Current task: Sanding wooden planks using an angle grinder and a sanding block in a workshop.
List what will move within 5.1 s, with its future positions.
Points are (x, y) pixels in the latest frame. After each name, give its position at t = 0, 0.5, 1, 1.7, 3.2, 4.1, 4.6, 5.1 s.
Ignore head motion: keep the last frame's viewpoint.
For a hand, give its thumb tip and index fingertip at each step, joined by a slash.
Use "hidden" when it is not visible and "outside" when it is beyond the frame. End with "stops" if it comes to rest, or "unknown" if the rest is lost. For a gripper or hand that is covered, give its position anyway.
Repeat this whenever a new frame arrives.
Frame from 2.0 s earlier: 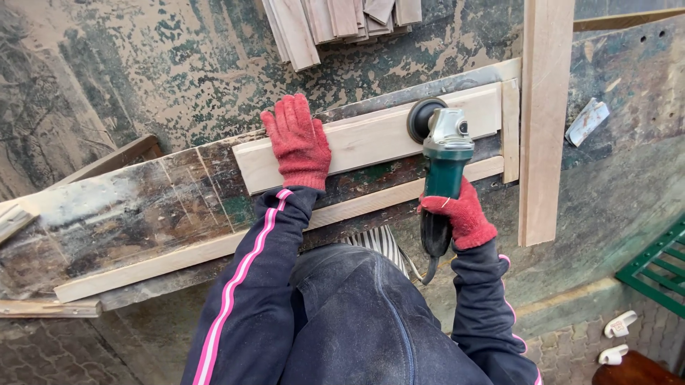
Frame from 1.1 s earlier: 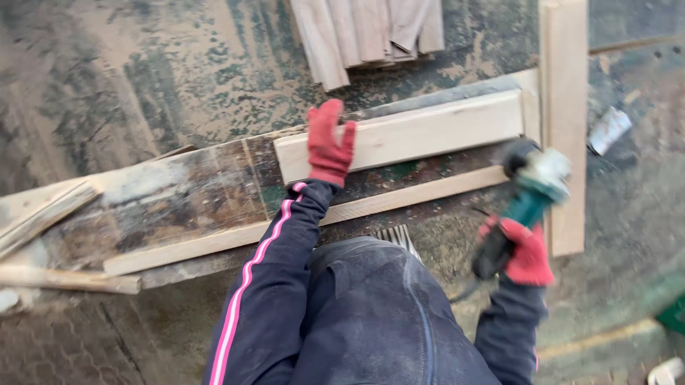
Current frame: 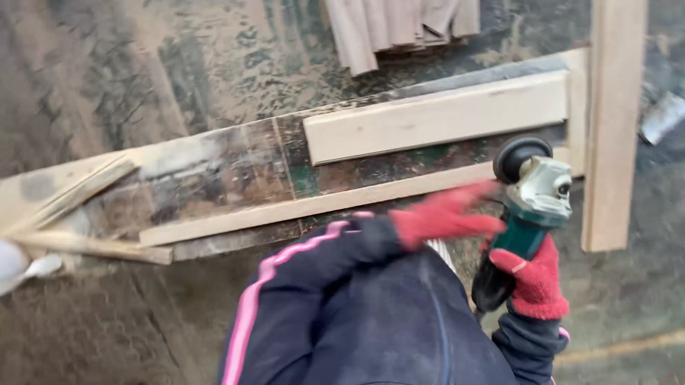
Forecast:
green angle grinder: (524, 222) (676, 234) outside outside outside stops
gray sanding block: (663, 118) (663, 118) (663, 118) (663, 118) (513, 96) (591, 81) (567, 68) (579, 78)
left hand: (497, 230)/(518, 194) (672, 244)/(678, 192) (541, 169)/(530, 145) (395, 192)/(380, 184) (369, 123)/(345, 96) (351, 108)/(341, 87) stops
right hand: (493, 260)/(515, 222) outside/(622, 254) (682, 226)/outside outside (498, 109)/(514, 91) (542, 100)/(581, 82) (516, 95)/(556, 71) (528, 96)/(567, 80)

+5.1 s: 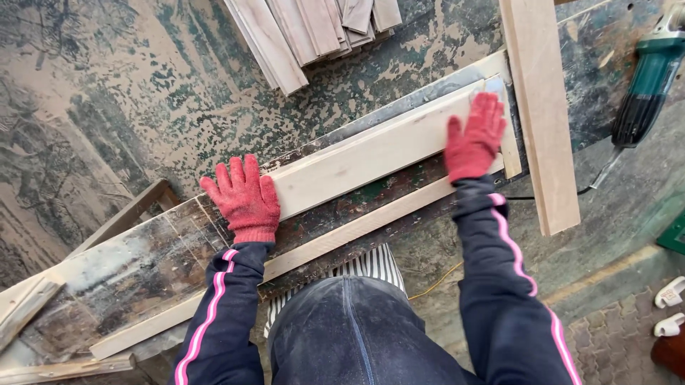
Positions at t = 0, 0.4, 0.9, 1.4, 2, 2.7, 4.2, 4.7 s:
gray sanding block: (490, 92) (468, 121) (460, 127) (377, 142) (338, 163) (390, 126) (272, 175) (295, 183)
left hand: (266, 173)/(250, 152) (263, 174)/(247, 153) (263, 172)/(246, 152) (262, 171)/(249, 151) (267, 175)/(259, 153) (268, 175)/(259, 153) (241, 180)/(221, 163) (239, 179)/(218, 164)
right hand: (446, 117)/(481, 91) (430, 147)/(459, 118) (415, 147)/(446, 127) (336, 191)/(364, 147) (304, 213)/(323, 172) (372, 148)/(380, 126) (275, 204)/(263, 183) (292, 212)/(290, 188)

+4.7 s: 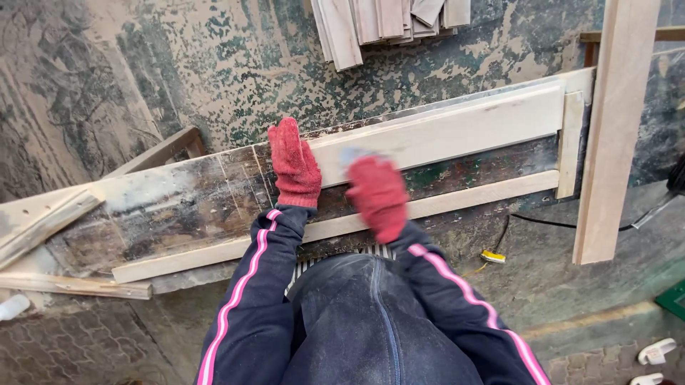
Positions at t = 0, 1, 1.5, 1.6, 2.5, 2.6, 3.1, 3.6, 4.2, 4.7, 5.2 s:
gray sanding block: (356, 159) (387, 157) (417, 156) (468, 139) (450, 119) (529, 95) (587, 136) (644, 195) (666, 180) (640, 190) (604, 155)
pale grooved wooden plank: (435, 135) (435, 135) (435, 135) (435, 135) (435, 135) (435, 135) (430, 146) (462, 105) (393, 153) (408, 153) (420, 145)
left hand: (306, 141)/(293, 120) (304, 138)/(288, 118) (307, 140)/(294, 118) (306, 139)/(294, 116) (315, 137)/(297, 112) (312, 127)/(295, 105) (454, 172)/(427, 115) (462, 134)/(439, 138) (398, 165)/(398, 161) (409, 183)/(388, 122) (429, 176)/(397, 122)
right hand: (346, 188)/(350, 163) (375, 191)/(378, 166) (404, 189)/(406, 166) (443, 174)/(452, 148) (434, 139)/(441, 120) (485, 127)/(499, 106) (599, 147)/(604, 137) (656, 210)/(654, 210) (680, 196)/(680, 180) (661, 203)/(658, 197) (607, 151)/(631, 134)

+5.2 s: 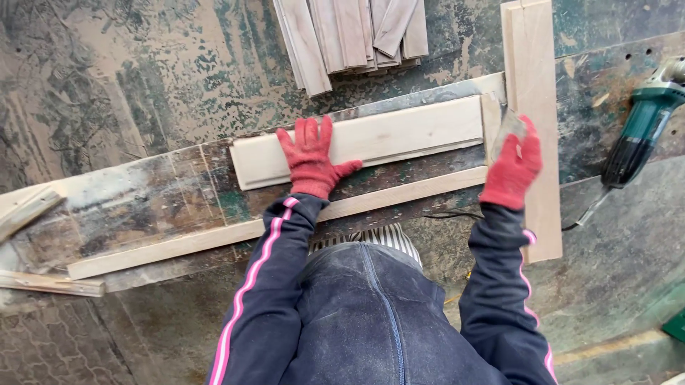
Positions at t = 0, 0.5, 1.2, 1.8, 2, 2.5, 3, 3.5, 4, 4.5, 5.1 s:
gray sanding block: (510, 134) (303, 150) (469, 129) (389, 144) (467, 130) (466, 119) (481, 99) (385, 111) (322, 118) (284, 147) (354, 128)
left hand: (362, 166)/(328, 117) (289, 130)/(271, 107) (288, 125)/(273, 105) (286, 127)/(271, 106) (284, 125)/(269, 104) (282, 127)/(266, 104) (271, 129)/(254, 105) (253, 134)/(221, 112) (238, 153)/(215, 136) stops
right hand: (511, 129)/(527, 111) (282, 186)/(289, 152) (398, 153)/(414, 132) (352, 171)/(375, 144) (428, 142)/(463, 126) (429, 134)/(462, 118) (446, 115)/(474, 95) (364, 139)/(376, 112) (315, 151)/(311, 122) (290, 175)/(283, 153) (340, 154)/(344, 130)

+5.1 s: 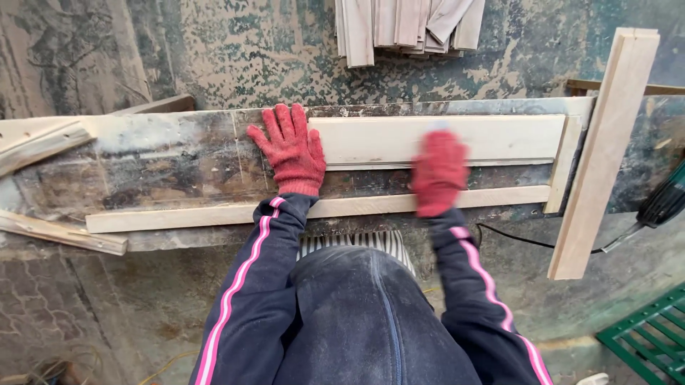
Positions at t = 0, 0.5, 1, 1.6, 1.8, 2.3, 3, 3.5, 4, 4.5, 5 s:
gray sanding block: (439, 129) (456, 131) (447, 145) (548, 146) (434, 150) (401, 141) (425, 139) (534, 141) (522, 127) (462, 141) (451, 131)
left hand: (315, 132)/(296, 107) (318, 135)/(296, 109) (327, 136)/(304, 109) (330, 135)/(309, 108) stops
right hand: (414, 152)/(428, 128) (426, 156)/(442, 133) (415, 169)/(438, 142) (499, 151)/(526, 142) (389, 181)/(412, 153) (363, 170)/(377, 144) (393, 162)/(412, 135) (469, 147)/(503, 126) (514, 134)/(537, 125) (457, 145)/(464, 142) (439, 144)/(446, 135)

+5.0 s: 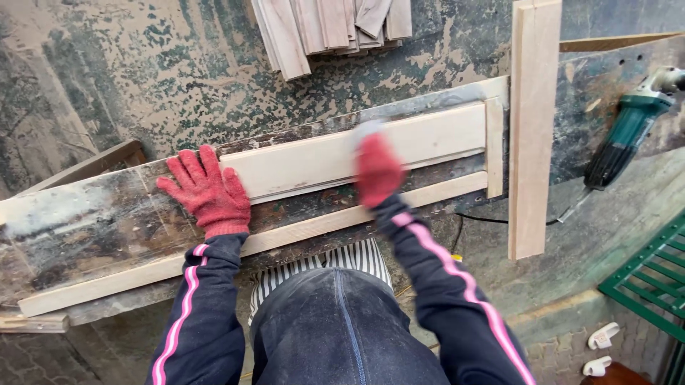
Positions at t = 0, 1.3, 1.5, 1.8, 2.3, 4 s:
gray sanding block: (369, 133) (414, 148) (423, 141) (379, 138) (484, 121) (411, 111)
left hand: (234, 170)/(204, 147) (231, 170)/(201, 148) (231, 168)/(201, 146) (234, 170)/(203, 147) (228, 174)/(197, 151) (226, 192)/(214, 187)
right hand: (359, 148)/(366, 137) (413, 153)/(417, 157) (421, 148)/(423, 154) (380, 158)/(382, 149) (476, 124)/(479, 131) (400, 127)/(405, 123)

